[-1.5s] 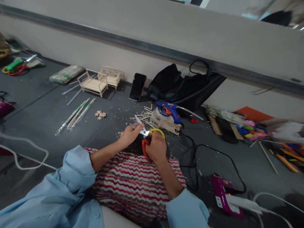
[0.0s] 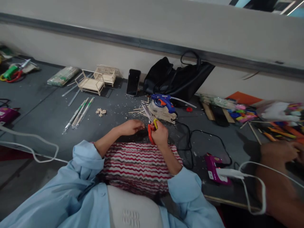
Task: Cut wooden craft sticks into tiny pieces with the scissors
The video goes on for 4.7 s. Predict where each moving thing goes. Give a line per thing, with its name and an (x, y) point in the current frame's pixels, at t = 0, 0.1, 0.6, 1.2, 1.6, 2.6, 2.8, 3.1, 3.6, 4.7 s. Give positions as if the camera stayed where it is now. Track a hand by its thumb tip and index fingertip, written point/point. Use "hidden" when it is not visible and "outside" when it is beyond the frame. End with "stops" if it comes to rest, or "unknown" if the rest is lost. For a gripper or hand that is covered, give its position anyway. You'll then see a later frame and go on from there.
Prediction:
red and yellow handled scissors: (152, 123) (151, 123) (151, 124) (147, 128) stops
thin wooden craft stick: (142, 125) (139, 125) (136, 111) (136, 115) (138, 119) stops
left hand: (143, 131)/(144, 132) (139, 129)/(140, 131) (136, 114)/(139, 114) (137, 112)/(136, 116) (140, 118)/(139, 121) (140, 119)/(139, 123) (141, 121)/(138, 124) stops
right hand: (150, 127)/(150, 125) (150, 126)/(150, 125) (151, 127)/(150, 126) (148, 131)/(149, 126) (147, 132)/(148, 127) stops

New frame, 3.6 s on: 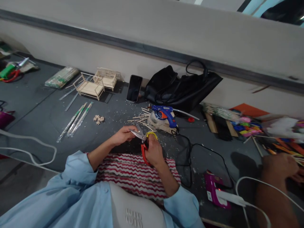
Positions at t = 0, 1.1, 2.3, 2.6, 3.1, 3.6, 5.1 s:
thin wooden craft stick: (134, 132) (134, 131) (133, 131) (134, 131) (135, 131) (135, 131) (133, 122)
left hand: (139, 134)/(135, 136) (139, 133)/(136, 137) (138, 133)/(134, 134) (138, 130)/(136, 132) (138, 125)/(135, 132) (139, 125)/(135, 132) (131, 122)/(132, 122)

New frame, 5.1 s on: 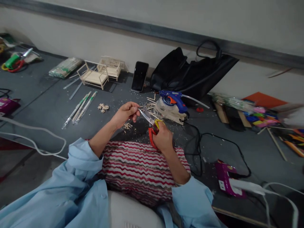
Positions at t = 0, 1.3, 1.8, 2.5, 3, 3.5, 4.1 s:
thin wooden craft stick: (140, 109) (143, 115) (144, 116) (143, 117) stops
left hand: (139, 108)/(139, 108) (146, 116)/(145, 117) (146, 115)/(145, 118) (145, 115)/(144, 120) (146, 118)/(144, 123) (146, 116)/(144, 120) (146, 117)/(142, 122)
right hand: (152, 128)/(153, 126) (151, 131)/(152, 128) (150, 132)/(154, 130) (151, 132)/(151, 128) (151, 134)/(152, 129) (150, 132)/(151, 128) (149, 131)/(152, 128)

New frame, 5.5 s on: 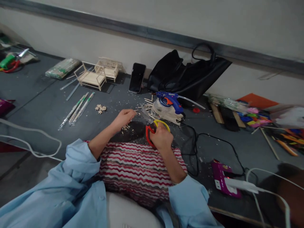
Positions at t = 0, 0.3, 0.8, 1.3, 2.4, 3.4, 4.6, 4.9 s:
red and yellow handled scissors: (151, 123) (149, 123) (151, 122) (149, 124) (147, 127) (147, 128) stops
thin wooden craft stick: (136, 111) (134, 111) (136, 110) (137, 109) (132, 110) (136, 116) stops
left hand: (137, 114)/(130, 119) (132, 113)/(126, 117) (134, 108)/(136, 108) (136, 107)/(138, 108) (136, 112)/(135, 116) (137, 116)/(139, 120) (140, 117)/(142, 120) (140, 117)/(141, 120)
right hand: (150, 128)/(155, 126) (149, 127)/(154, 126) (150, 127)/(152, 126) (150, 126)/(149, 126) (147, 130)/(147, 130) (148, 133)/(148, 129) (147, 135)/(147, 129) (146, 134)/(147, 130)

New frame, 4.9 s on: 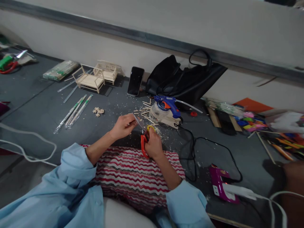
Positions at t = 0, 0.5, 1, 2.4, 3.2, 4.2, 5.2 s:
left hand: (138, 121)/(138, 124) (138, 122)/(140, 124) (138, 121)/(140, 120) (140, 117)/(135, 126) (138, 116)/(133, 125) (140, 122)/(140, 126) (140, 123)/(135, 130)

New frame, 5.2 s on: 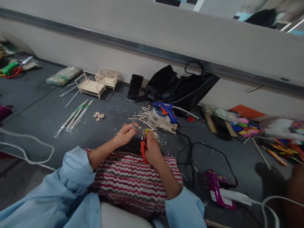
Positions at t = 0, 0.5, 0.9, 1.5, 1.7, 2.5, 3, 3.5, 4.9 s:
left hand: (139, 127)/(134, 135) (136, 127)/(133, 133) (138, 122)/(135, 130) (138, 122)/(134, 129) (138, 122)/(133, 129) (138, 122)/(133, 129) (139, 124)/(138, 130) unknown
right hand: (145, 145)/(142, 137) (142, 142)/(143, 136) (144, 138)/(147, 132) (142, 139)/(145, 134) (141, 139)/(145, 135) (140, 138)/(146, 136) (144, 139)/(147, 134) (142, 148)/(139, 142) (142, 145)/(141, 139)

